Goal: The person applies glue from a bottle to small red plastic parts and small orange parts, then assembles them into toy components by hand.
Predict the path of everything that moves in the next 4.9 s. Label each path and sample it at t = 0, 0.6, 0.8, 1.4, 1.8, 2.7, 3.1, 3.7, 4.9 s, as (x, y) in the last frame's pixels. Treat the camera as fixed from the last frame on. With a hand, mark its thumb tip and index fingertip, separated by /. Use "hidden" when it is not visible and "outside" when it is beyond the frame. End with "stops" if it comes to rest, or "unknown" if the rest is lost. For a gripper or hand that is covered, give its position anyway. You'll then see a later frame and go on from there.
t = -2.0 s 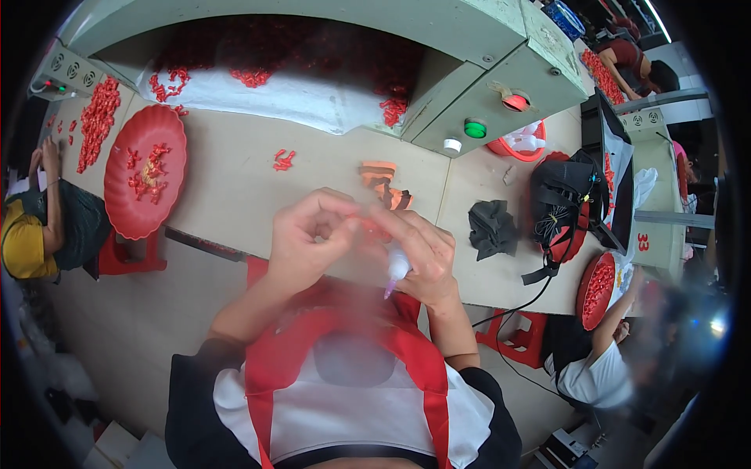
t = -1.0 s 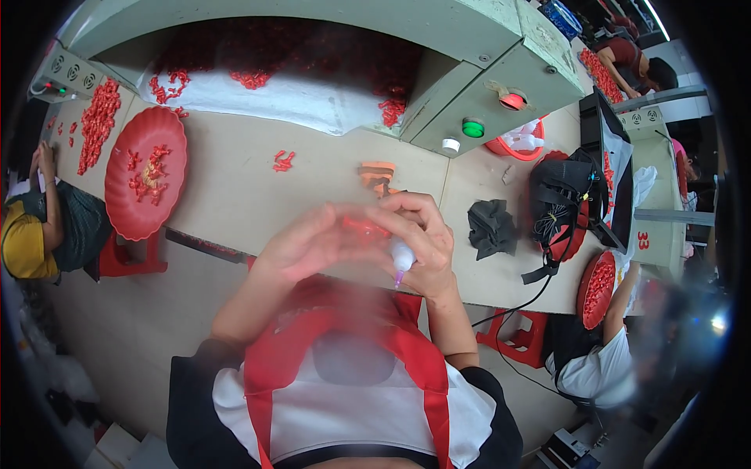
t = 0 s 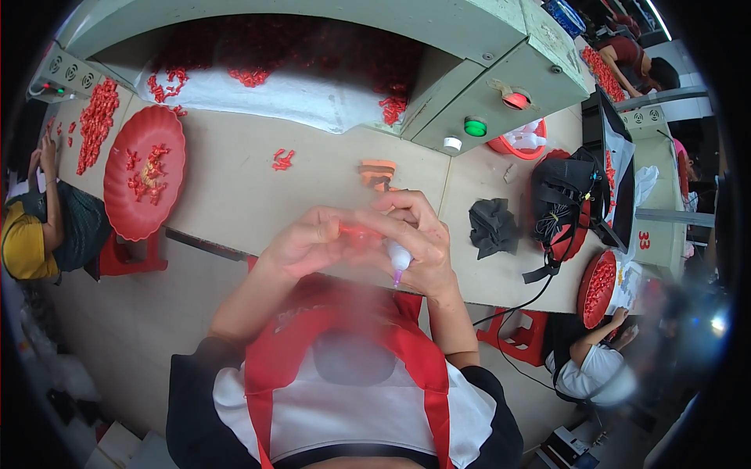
white glue bottle with purple nozzle: (399, 256) (351, 217) (384, 178) (359, 151) (343, 149) (373, 293) (374, 299) (428, 273) (415, 236)
red plastic toy figure: (358, 232) (293, 200) (297, 170) (328, 175) (299, 227) (326, 271) (315, 280) (374, 256) hidden
orange and brown striped cloth: (378, 175) (378, 175) hidden hidden hidden (329, 265) (339, 267) (391, 253) (372, 229)
left hand: (327, 221)/(375, 226) (269, 192)/(307, 187) (267, 165)/(306, 162) (306, 183)/(332, 167) (279, 224)/(313, 221) (325, 283)/(330, 266) (328, 291)/(320, 263) (377, 270)/(369, 237) (315, 216)/(318, 199)
right hand: (354, 259)/(359, 214) (333, 236)/(338, 184) (358, 197)/(369, 164) (350, 177)/(360, 169) (345, 162)/(353, 159) (344, 288)/(333, 279) (346, 281)/(346, 279) (394, 267)/(391, 261) (385, 230)/(387, 220)

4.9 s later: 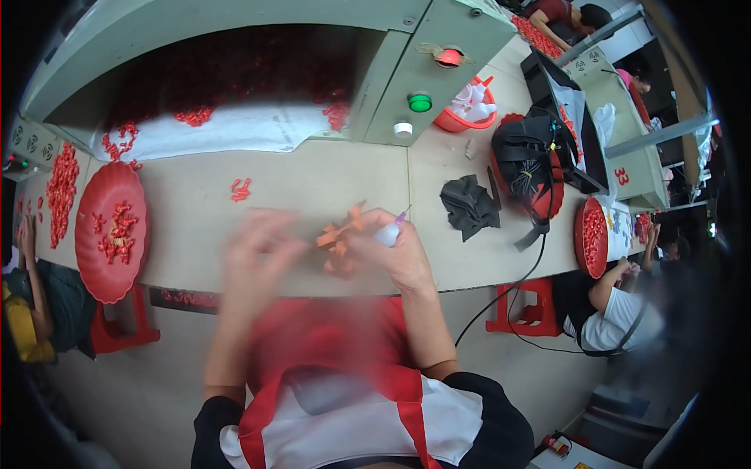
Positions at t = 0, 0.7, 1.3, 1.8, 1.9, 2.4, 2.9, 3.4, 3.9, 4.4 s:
white glue bottle with purple nozzle: (388, 234) (392, 267) (409, 259) (391, 275) (384, 281) (385, 335) (401, 335) stops
orange and brown striped cloth: (341, 240) (378, 228) (352, 214) stops
small knife blade: (494, 188) (494, 188) (494, 188) (494, 188) (494, 188) (491, 178) (483, 183) (475, 187) (477, 188) (415, 292)
dark grey rag: (469, 205) (469, 205) (469, 205) (469, 205) (469, 205) (469, 205) (466, 209) (458, 211) (434, 211) (434, 211)
left hand: (279, 241)/(278, 222) (372, 228)/(379, 226) (383, 237)/(389, 220) (387, 247)/(396, 244) (381, 256)/(388, 254) (394, 304)/(408, 312) (401, 301)/(412, 306) stops
right hand: (355, 237)/(354, 226) (376, 272)/(377, 247) (397, 272)/(408, 239) (407, 261)/(415, 243) (456, 225)/(458, 220) (492, 203)/(493, 190) (497, 210)/(495, 198) (488, 216)/(485, 201) (486, 209)/(486, 195) (441, 299)/(434, 288)

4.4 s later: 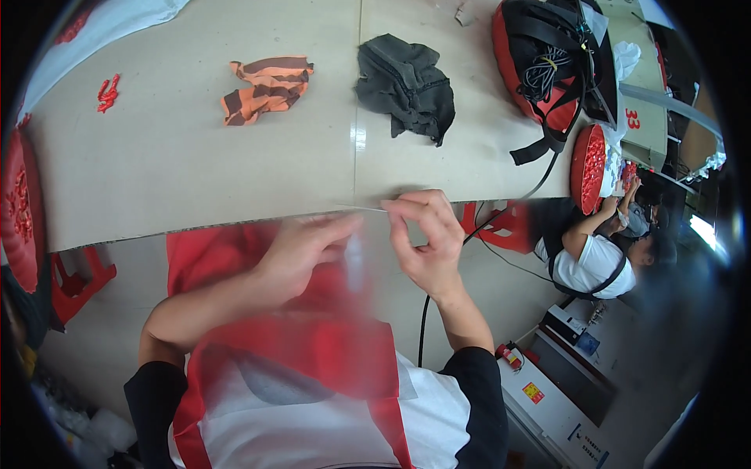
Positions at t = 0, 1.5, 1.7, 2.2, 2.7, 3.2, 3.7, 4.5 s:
small knife blade: (366, 209) (345, 212) (347, 205) (347, 204) (345, 208) (345, 202) (344, 202) (380, 162)
left hand: (353, 219)/(359, 223) (354, 220)/(362, 217) (354, 219)/(360, 217) (356, 219)/(362, 217) (351, 216)/(364, 225) (353, 215)/(362, 230) (358, 219)/(365, 225) (371, 243)/(374, 245)
right hand: (405, 217)/(396, 203) (388, 225)/(378, 209) (391, 221)/(378, 207) (396, 219)/(380, 207) (394, 220)/(378, 206) (392, 218)/(380, 205) (392, 216)/(380, 204) (420, 184)/(415, 167)

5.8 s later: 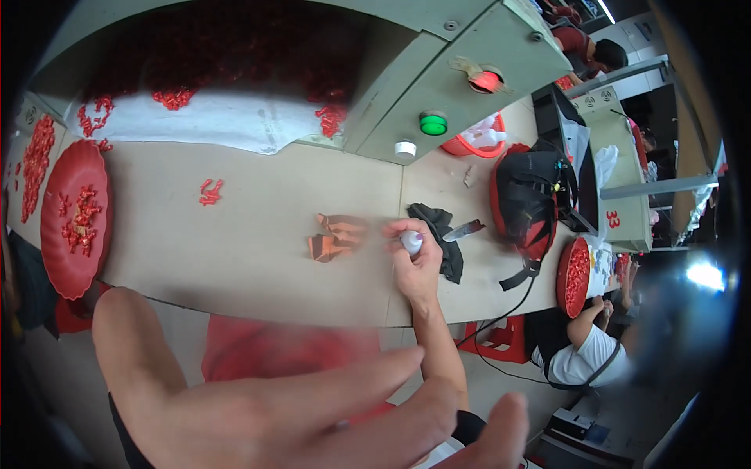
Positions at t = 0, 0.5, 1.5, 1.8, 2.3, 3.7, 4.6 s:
white glue bottle with purple nozzle: (411, 242) (426, 243) (427, 241) (423, 276) (406, 353) (438, 323) (409, 356)
red plastic toy body part: hidden hidden (257, 131) (319, 248) (313, 253) hidden (350, 262)
left hand: outside/(529, 412) (265, 122)/(296, 101) (224, 121)/(238, 95) (303, 257)/(328, 225) (300, 263)/(321, 231) (353, 267)/(358, 233) (338, 267)/(350, 232)
right hand: (403, 247)/(396, 226) (416, 247)/(412, 228) (408, 241)/(426, 215) (409, 285)/(426, 249) (384, 348)/(410, 323) (424, 329)/(449, 302) (385, 342)/(404, 326)

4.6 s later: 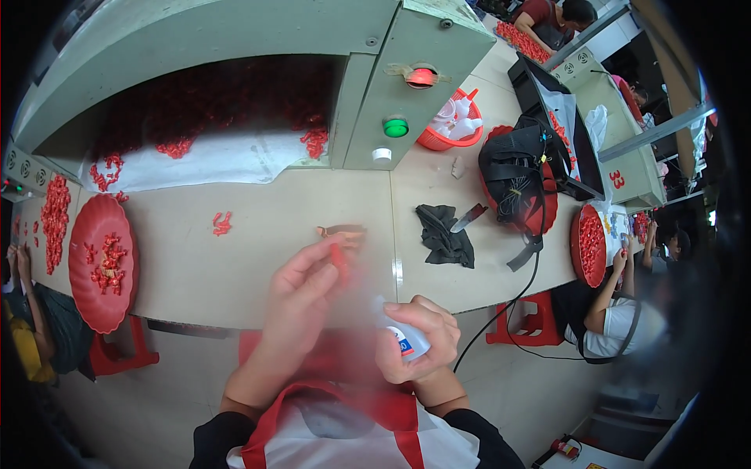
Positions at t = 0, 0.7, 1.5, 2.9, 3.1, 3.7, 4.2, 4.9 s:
white glue bottle with purple nozzle: (402, 335) (403, 338) (405, 338) (401, 337) (402, 335) (403, 337) (404, 336) (331, 233)
red plastic toy body part: (339, 260) (338, 263) (342, 263) hidden hidden hidden (341, 263) (276, 258)
right hand: (381, 327)/(389, 306) (380, 329)/(388, 308) (380, 329)/(388, 309) (377, 329)/(384, 308) (380, 327)/(387, 305) (378, 327)/(387, 305) (381, 326)/(387, 307) (329, 244)/(328, 226)

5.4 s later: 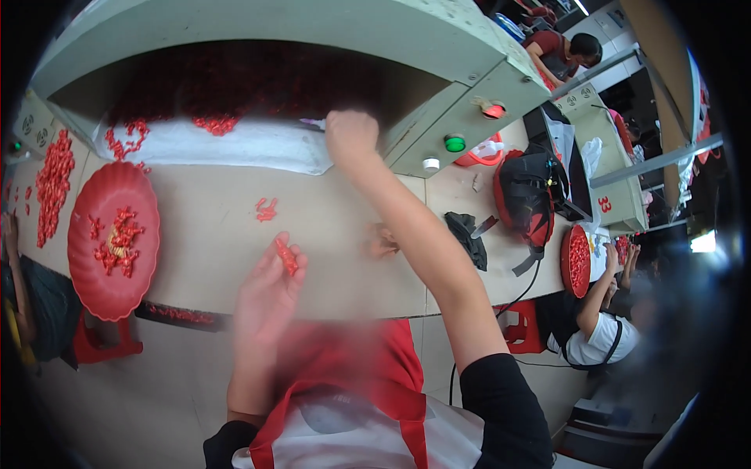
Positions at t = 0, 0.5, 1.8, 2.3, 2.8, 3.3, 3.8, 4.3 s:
white glue bottle with purple nozzle: (324, 124) hidden (440, 215) (459, 260) (434, 295) (439, 304) (450, 291) (448, 295)
red plastic toy body part: (286, 256) (276, 240) (333, 244) (395, 247) (394, 243) (399, 250) (404, 254) (400, 263)
left hand: (275, 262)/(283, 232) (251, 256)/(261, 231) (325, 246)/(329, 221) (387, 248)/(393, 227) (389, 254)/(394, 230) (390, 260)/(393, 241) (394, 265)/(400, 249) (382, 270)/(386, 257)
right hand: (340, 130)/(339, 130) (294, 127)/(296, 126) (408, 213)/(401, 205) (423, 261)/(421, 251) (411, 265)/(420, 259) (420, 275)/(424, 264) (420, 271)/(430, 263) (420, 280)/(427, 273)

